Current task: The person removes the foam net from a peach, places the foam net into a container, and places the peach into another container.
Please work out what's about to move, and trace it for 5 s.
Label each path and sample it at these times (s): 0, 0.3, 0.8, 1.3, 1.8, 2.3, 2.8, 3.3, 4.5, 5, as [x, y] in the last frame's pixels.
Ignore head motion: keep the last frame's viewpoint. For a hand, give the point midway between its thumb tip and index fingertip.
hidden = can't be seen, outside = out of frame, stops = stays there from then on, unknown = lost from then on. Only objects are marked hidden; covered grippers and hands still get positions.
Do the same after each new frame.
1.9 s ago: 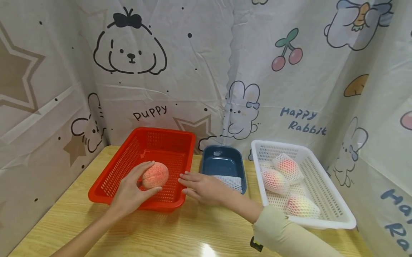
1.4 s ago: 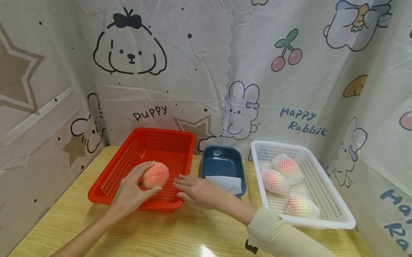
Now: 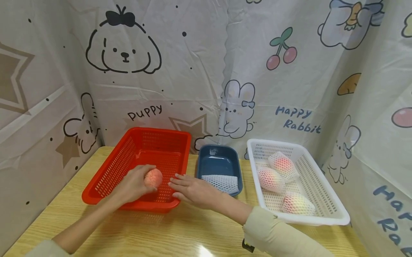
bare pink peach: [153, 178] [154, 181] [157, 181] [159, 182] [160, 183] [160, 183] [160, 183] [160, 184] [156, 187] [136, 187]
left hand: [154, 176] [156, 179] [157, 181] [158, 182] [158, 183] [158, 182] [157, 183] [157, 183] [156, 172] [161, 166]
right hand: [169, 188] [169, 188] [168, 188] [169, 188] [169, 188] [168, 188] [168, 187] [168, 188] [169, 188] [175, 181]

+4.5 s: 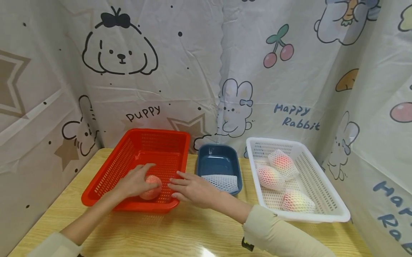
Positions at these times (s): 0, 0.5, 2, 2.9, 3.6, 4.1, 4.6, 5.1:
bare pink peach: [151, 188] [129, 185] stops
left hand: [156, 173] [160, 167] [175, 162] [198, 172] [215, 185] [228, 194] [242, 205] [254, 211]
right hand: [168, 188] [174, 181] [204, 166] [229, 163] [248, 163] [255, 166] [260, 168] [260, 171]

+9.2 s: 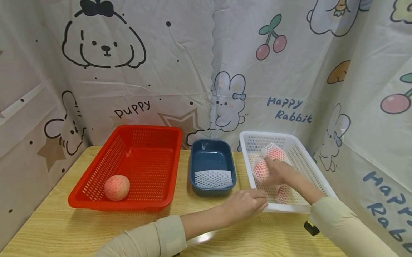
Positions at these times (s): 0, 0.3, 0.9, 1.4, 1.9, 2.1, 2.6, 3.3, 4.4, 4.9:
peach in white foam net: [264, 171] [265, 166] [266, 161] [261, 157] [257, 154] [254, 155] [245, 155] [236, 158] [223, 179] [219, 187]
left hand: [259, 201] [259, 201] [259, 201] [259, 201] [259, 201] [258, 201] [252, 196] [234, 192] [200, 184] [188, 187]
right hand: [256, 170] [258, 167] [260, 161] [256, 158] [251, 155] [249, 155] [242, 155] [233, 159] [221, 178] [217, 186]

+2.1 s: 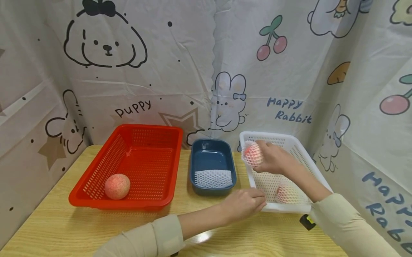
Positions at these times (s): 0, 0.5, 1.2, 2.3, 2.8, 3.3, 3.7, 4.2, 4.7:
peach in white foam net: [254, 155] [246, 155] [236, 158] [223, 178] [219, 187] [218, 195] [217, 199] [215, 205] [215, 209]
left hand: [258, 200] [252, 195] [234, 191] [201, 183] [188, 187] [180, 191] [172, 195] [165, 199] [162, 202]
right hand: [249, 155] [242, 155] [233, 159] [221, 177] [217, 185] [216, 193] [215, 197] [214, 202] [213, 206]

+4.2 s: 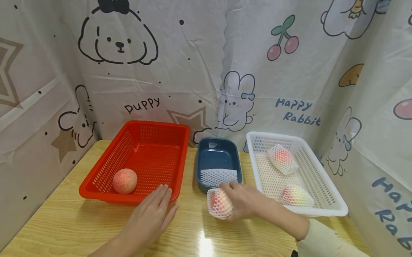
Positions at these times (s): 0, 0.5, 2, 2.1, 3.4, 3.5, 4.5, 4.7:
peach in white foam net: [221, 203] [220, 208] [218, 215] [218, 215] [218, 219] stops
right hand: [220, 200] [219, 205] [216, 211] [216, 211] [217, 216] [217, 216] [219, 214] [220, 214]

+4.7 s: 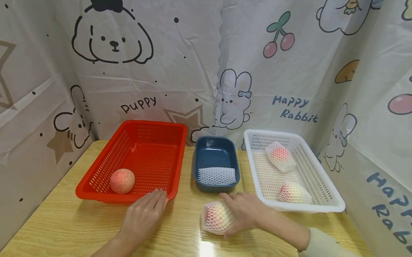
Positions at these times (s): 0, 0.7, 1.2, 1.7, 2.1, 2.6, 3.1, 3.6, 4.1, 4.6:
peach in white foam net: [218, 218] [219, 217] [219, 217] [219, 217] [218, 217] [214, 219] [213, 220] [212, 219] [214, 203] [216, 193]
right hand: [218, 212] [224, 208] [226, 209] [223, 209] [218, 211] [214, 214] [212, 219] [211, 216] [213, 200] [216, 191]

